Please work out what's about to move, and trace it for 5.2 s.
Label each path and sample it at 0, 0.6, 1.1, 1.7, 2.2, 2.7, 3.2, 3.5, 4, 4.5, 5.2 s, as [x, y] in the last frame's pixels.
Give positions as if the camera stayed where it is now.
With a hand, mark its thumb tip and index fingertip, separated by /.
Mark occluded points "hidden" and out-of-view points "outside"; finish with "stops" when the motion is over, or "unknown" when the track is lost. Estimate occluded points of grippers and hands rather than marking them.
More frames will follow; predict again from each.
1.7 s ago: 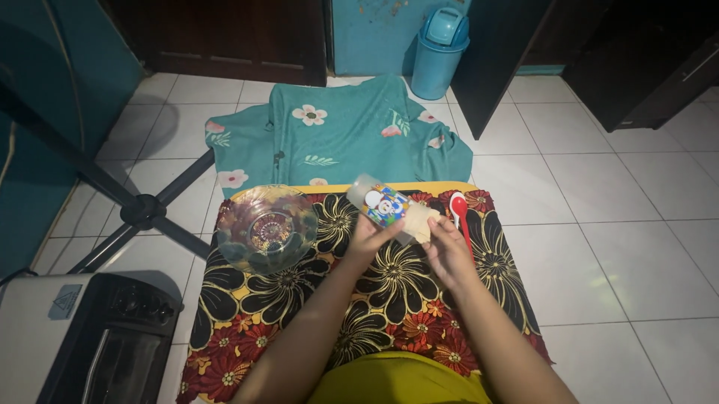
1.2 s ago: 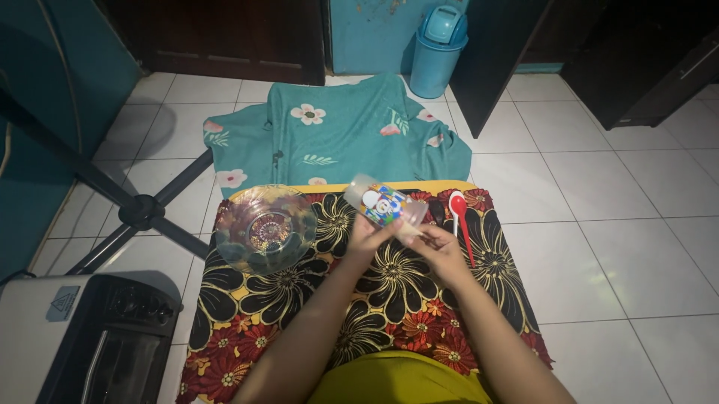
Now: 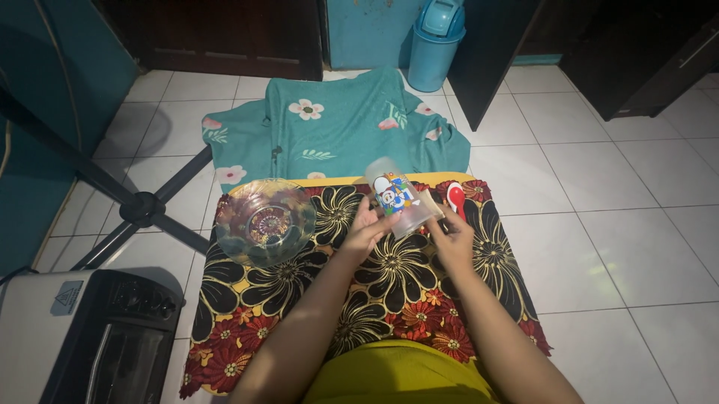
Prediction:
clear printed plastic cup: [398, 198] [397, 194] [393, 196] [402, 191] [391, 193] [391, 189] [390, 186] [395, 184] [392, 187] [387, 192] [370, 187]
thin beige sponge: [430, 204] [419, 211] [420, 210] [432, 205] [416, 215] stops
left hand: [393, 217]/[383, 189] [399, 213]/[391, 199] [397, 214]/[386, 195] [387, 207]/[389, 194] [391, 206]/[381, 192] [373, 199]/[388, 196] [386, 206]/[385, 190] [379, 204]/[386, 193] [388, 205]/[386, 193] [382, 206]/[384, 196] [375, 201]/[373, 190]
right hand: [429, 218]/[431, 204] [418, 228]/[416, 211] [422, 225]/[417, 209] [427, 220]/[431, 204] [414, 229]/[417, 210] [416, 228]/[418, 216] [412, 228]/[416, 217] [412, 228]/[417, 216] [418, 227]/[420, 213] [414, 232]/[410, 225] [417, 226]/[421, 216]

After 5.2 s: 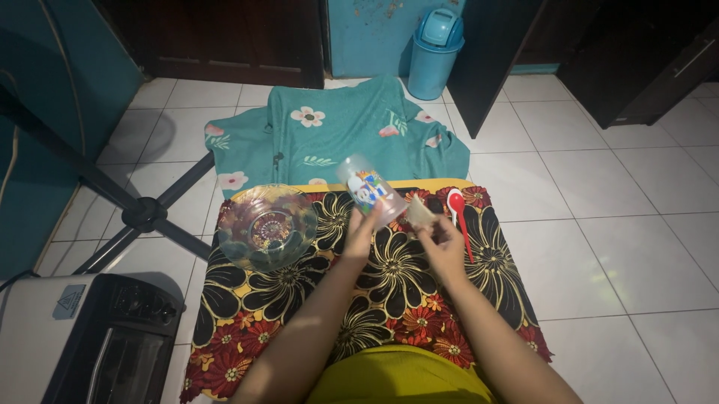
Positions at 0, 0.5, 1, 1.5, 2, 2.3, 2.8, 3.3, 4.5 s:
clear printed plastic cup: [372, 191] [382, 199] [379, 195] [381, 196] [381, 196] [391, 204] [389, 203] [383, 199] [394, 208]
thin beige sponge: [419, 213] [410, 219] [396, 224] [398, 229] [395, 233] [413, 216] [402, 224] [399, 231] [435, 218]
left hand: [377, 204]/[375, 194] [393, 213]/[392, 202] [386, 209]/[385, 204] [390, 211]/[388, 205] [388, 212]/[388, 206] [402, 222]/[396, 203] [399, 218]/[392, 205] [391, 214]/[386, 202] [398, 221]/[398, 206]
right hand: [419, 229]/[422, 220] [405, 237]/[402, 228] [403, 243]/[402, 230] [406, 244]/[403, 229] [400, 247]/[396, 231] [418, 227]/[410, 212] [406, 248]/[396, 232] [405, 243]/[398, 229] [422, 224]/[428, 209]

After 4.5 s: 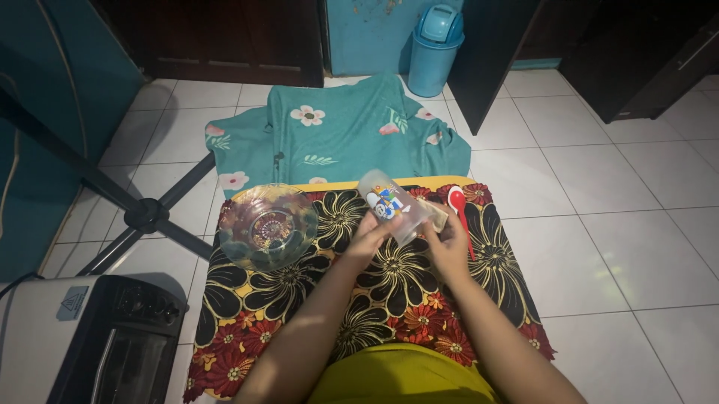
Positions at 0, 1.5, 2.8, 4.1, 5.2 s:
clear printed plastic cup: [393, 206] [400, 194] [420, 217] [411, 196] [398, 191]
thin beige sponge: [434, 215] [427, 212] [450, 194] [434, 199] [419, 206]
left hand: [397, 219]/[397, 204] [399, 214]/[392, 201] [405, 225]/[407, 217] [401, 221]/[403, 201] [390, 214]/[397, 204]
right hand: [421, 222]/[427, 206] [429, 221]/[427, 203] [442, 212]/[439, 201] [434, 221]/[435, 201] [425, 227]/[418, 199]

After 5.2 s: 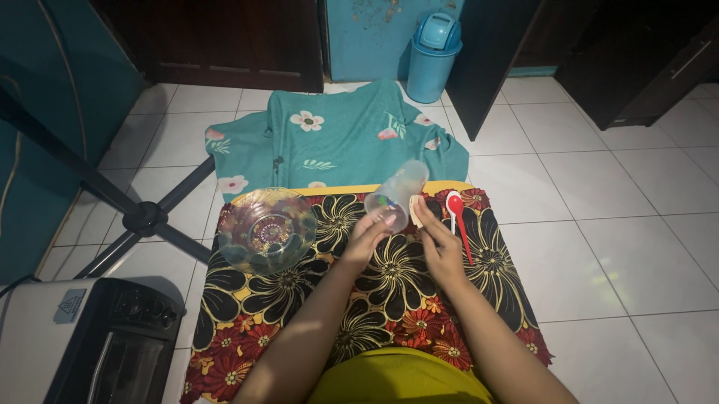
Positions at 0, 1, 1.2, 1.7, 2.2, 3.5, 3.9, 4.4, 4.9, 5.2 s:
clear printed plastic cup: [397, 195] [346, 158] [346, 158] [346, 158] [371, 90] [389, 137] [403, 100] [397, 199] [386, 190] [381, 191]
thin beige sponge: [417, 210] [422, 212] [423, 213] [421, 207] [431, 125] [409, 143] [424, 117] [423, 194] [410, 200] [414, 208]
left hand: [388, 218]/[395, 209] [394, 218]/[386, 220] [393, 220]/[386, 220] [392, 215]/[381, 205] [394, 125]/[377, 109] [385, 123]/[376, 120] [412, 79]/[393, 81] [402, 196]/[393, 189] [380, 194]/[376, 197] [376, 196]/[379, 199]
right hand: [423, 231]/[416, 203] [428, 226]/[424, 210] [427, 226]/[424, 209] [424, 219]/[421, 210] [434, 132]/[445, 124] [411, 148]/[418, 145] [421, 122]/[426, 119] [420, 200]/[418, 199] [405, 216]/[405, 207] [408, 217]/[412, 207]

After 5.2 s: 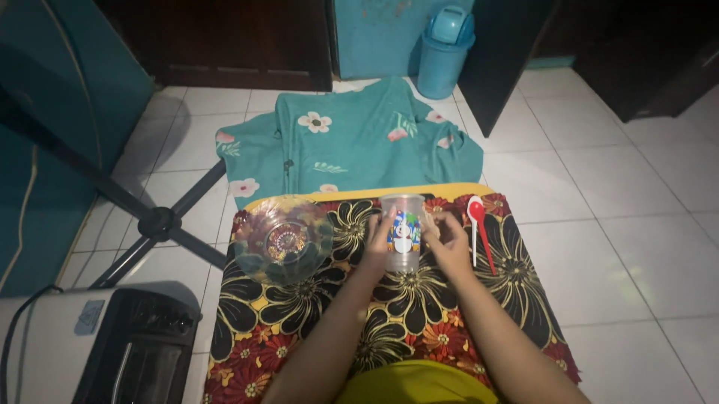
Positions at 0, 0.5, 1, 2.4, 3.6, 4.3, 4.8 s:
clear printed plastic cup: [402, 231] [398, 230] [396, 228] [416, 215] [405, 221] stops
thin beige sponge: [429, 223] [423, 215] [423, 227] [439, 218] [424, 226] [422, 224] [451, 219]
left hand: [390, 212]/[393, 214] [385, 208]/[397, 214] [404, 223]/[386, 212] [393, 220]/[381, 204] [399, 222]/[393, 208] [400, 223]/[395, 206] [400, 227]/[367, 202]
right hand: [423, 234]/[427, 222] [425, 229]/[426, 221] [424, 239]/[426, 236] [430, 225]/[430, 209] [443, 219]/[427, 216] [442, 223]/[430, 219] [467, 215]/[453, 211]

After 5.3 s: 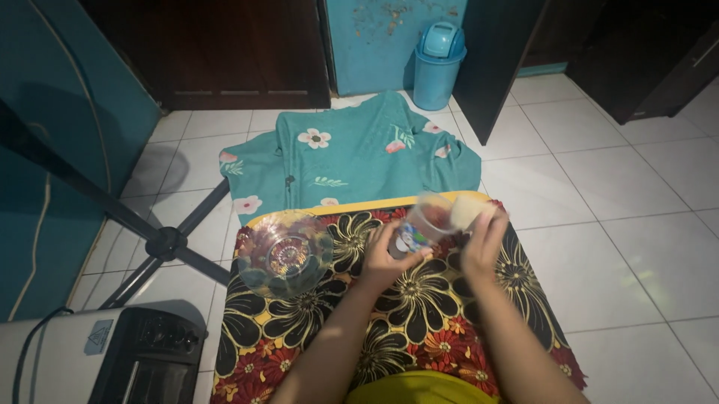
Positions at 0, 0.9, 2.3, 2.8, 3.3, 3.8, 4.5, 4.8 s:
clear printed plastic cup: [422, 227] [429, 206] [454, 196] [450, 194] [440, 192] [440, 191] [443, 192] [446, 192]
thin beige sponge: [471, 212] [493, 213] [503, 220] [490, 216] [479, 220] [478, 224] [485, 214] [493, 216]
red plastic spoon: [473, 233] [473, 233] [465, 223] [461, 220] [454, 234] [451, 235] [456, 216] [461, 218]
left hand: [427, 256]/[402, 222] [454, 226]/[424, 203] [465, 225]/[437, 194] [458, 223]/[426, 191] [450, 219]/[420, 191] [452, 218]/[424, 189] [451, 221]/[423, 191] [454, 228]/[424, 190]
right hand: [484, 218]/[479, 210] [487, 220]/[484, 212] [467, 240]/[496, 217] [467, 232]/[492, 211] [459, 246]/[481, 218] [459, 247]/[480, 222] [464, 231]/[486, 211] [476, 220]/[496, 211]

